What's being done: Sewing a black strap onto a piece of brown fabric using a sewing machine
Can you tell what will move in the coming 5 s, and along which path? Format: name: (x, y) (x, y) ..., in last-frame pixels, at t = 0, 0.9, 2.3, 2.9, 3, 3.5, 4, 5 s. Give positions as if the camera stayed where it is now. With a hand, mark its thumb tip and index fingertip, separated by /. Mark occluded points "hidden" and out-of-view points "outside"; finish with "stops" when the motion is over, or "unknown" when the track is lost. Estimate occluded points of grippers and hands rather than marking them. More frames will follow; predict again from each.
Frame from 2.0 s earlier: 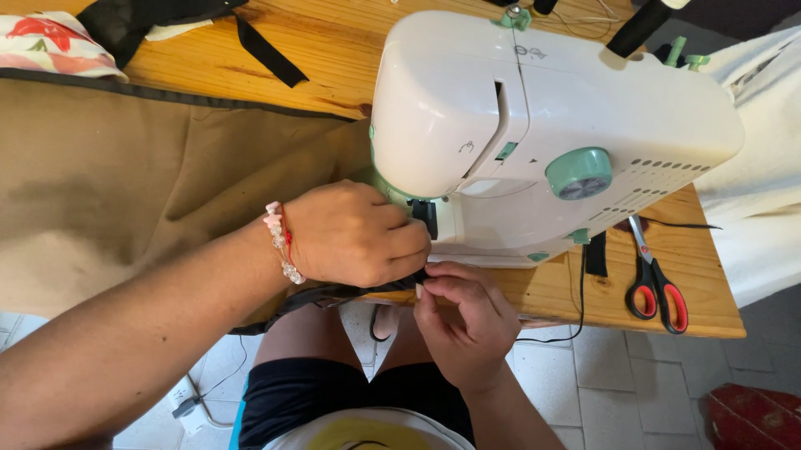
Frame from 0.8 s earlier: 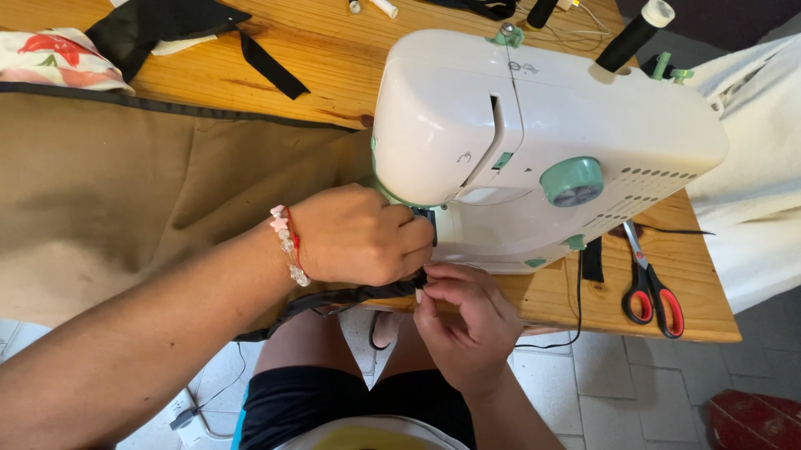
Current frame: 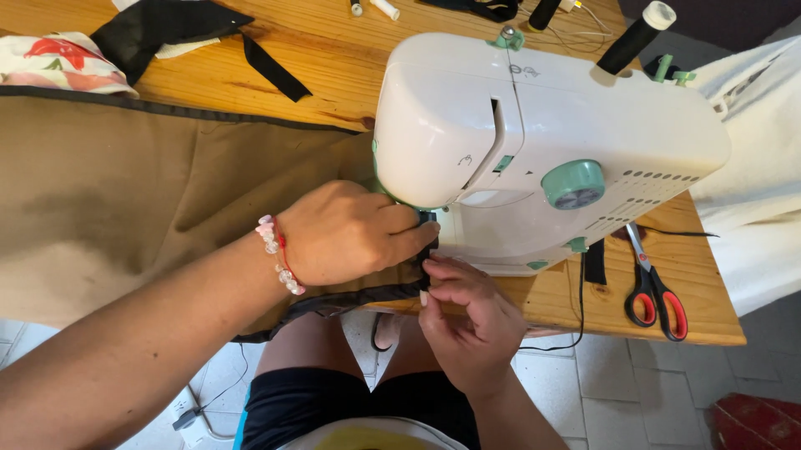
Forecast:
brown fabric with black strap edging: (178, 200) (182, 200) (190, 201) (196, 199) stops
left hand: (410, 227)/(432, 225) (419, 243)/(404, 249) (384, 163)/(371, 157) (382, 159)/(373, 160) (380, 160)/(372, 157) (388, 153)/(380, 154) (387, 148)/(384, 148) (383, 134)/(388, 133)
right hand: (428, 288)/(434, 291) (424, 287)/(431, 291) (420, 295)/(424, 298) (423, 288)/(427, 288) (423, 288)/(427, 287) (423, 282)/(428, 284) (424, 275)/(428, 276) (427, 258)/(427, 269)

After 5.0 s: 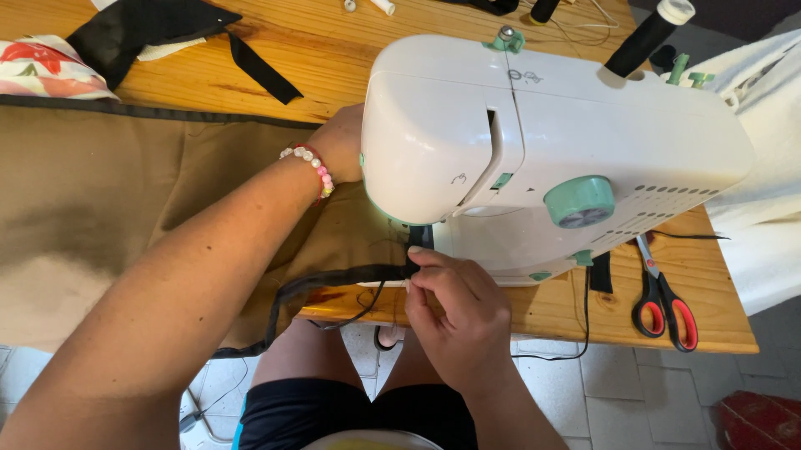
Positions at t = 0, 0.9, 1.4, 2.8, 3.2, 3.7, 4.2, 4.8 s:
brown fabric with black strap edging: (173, 209) (164, 226) (157, 227) (153, 238) stops
left hand: (374, 138)/(380, 136) (378, 273)/(399, 258) (367, 256)/(387, 257) (405, 275)/(402, 273) (410, 269)/(404, 269) (410, 278)/(414, 271) (409, 286)/(415, 278) (411, 279)/(411, 265)
right hand: (419, 274)/(419, 286) (419, 273)/(417, 273) (418, 279)/(419, 276) (425, 277)/(422, 266) (426, 269)/(424, 262) (432, 266)/(427, 260) stops

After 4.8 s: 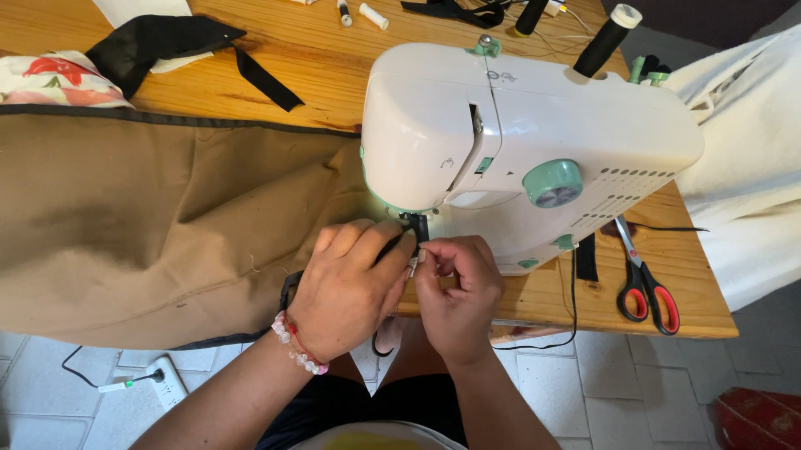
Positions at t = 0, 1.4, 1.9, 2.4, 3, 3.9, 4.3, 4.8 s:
left hand: (411, 262)/(410, 250) (390, 245)/(390, 249) (382, 223)/(371, 234) (396, 221)/(384, 234) (306, 185)/(305, 188) (374, 221)/(369, 220) (381, 227)/(377, 220) (352, 197)/(345, 198)
right hand: (431, 253)/(427, 247) (429, 255)/(417, 265) (420, 254)/(412, 261) stops

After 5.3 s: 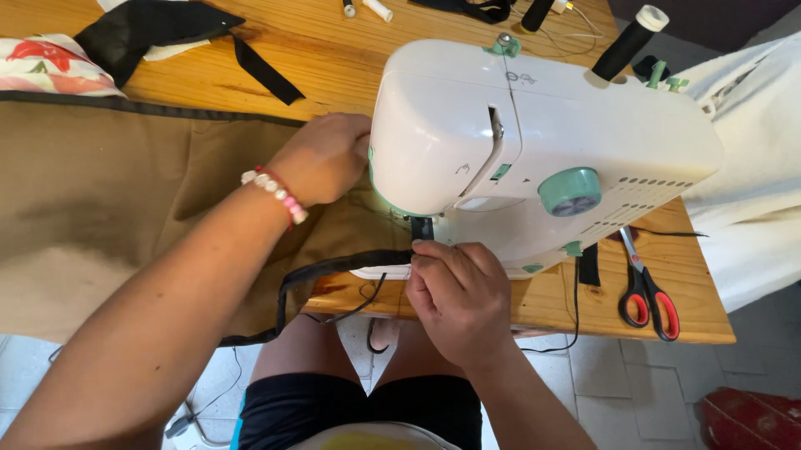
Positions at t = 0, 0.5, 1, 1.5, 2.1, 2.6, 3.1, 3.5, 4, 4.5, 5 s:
left hand: (373, 140)/(372, 150) (383, 160)/(377, 149) (380, 162)/(367, 156) (384, 159)/(368, 155) (376, 158)/(366, 155) (373, 156)/(362, 150) (374, 150)/(365, 147) (337, 139)/(377, 141) (372, 236)/(393, 222) (374, 238)/(395, 221) (369, 233)/(392, 219)
right hand: (423, 257)/(413, 262) (423, 257)/(419, 277) (421, 254)/(420, 269) (419, 249)/(423, 263) (421, 256)/(418, 244) (423, 254)/(416, 240) (406, 262)/(413, 237) (400, 269)/(414, 234) (397, 280)/(411, 235) (392, 283)/(414, 229) (389, 293)/(415, 232)

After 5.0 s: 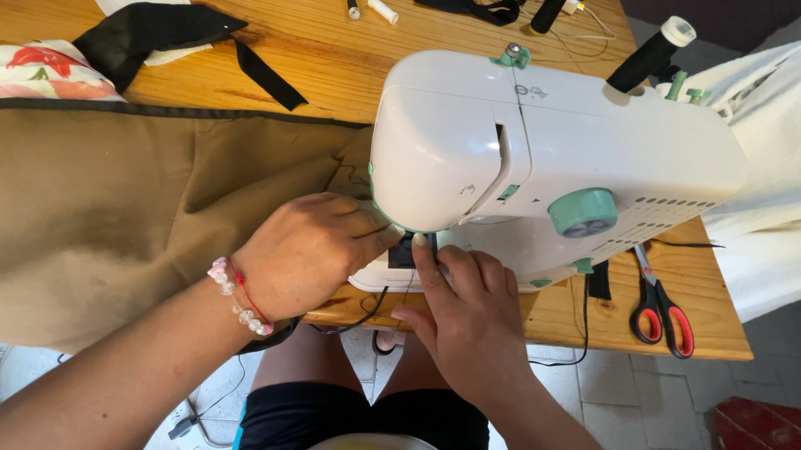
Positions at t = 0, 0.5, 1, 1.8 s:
left hand: (372, 246)/(397, 231) (366, 235)/(393, 229) (363, 223)/(386, 228) (353, 218)/(356, 238)
right hand: (392, 308)/(420, 245) (420, 335)/(440, 291) (520, 325)/(532, 303) (556, 284)/(583, 267)

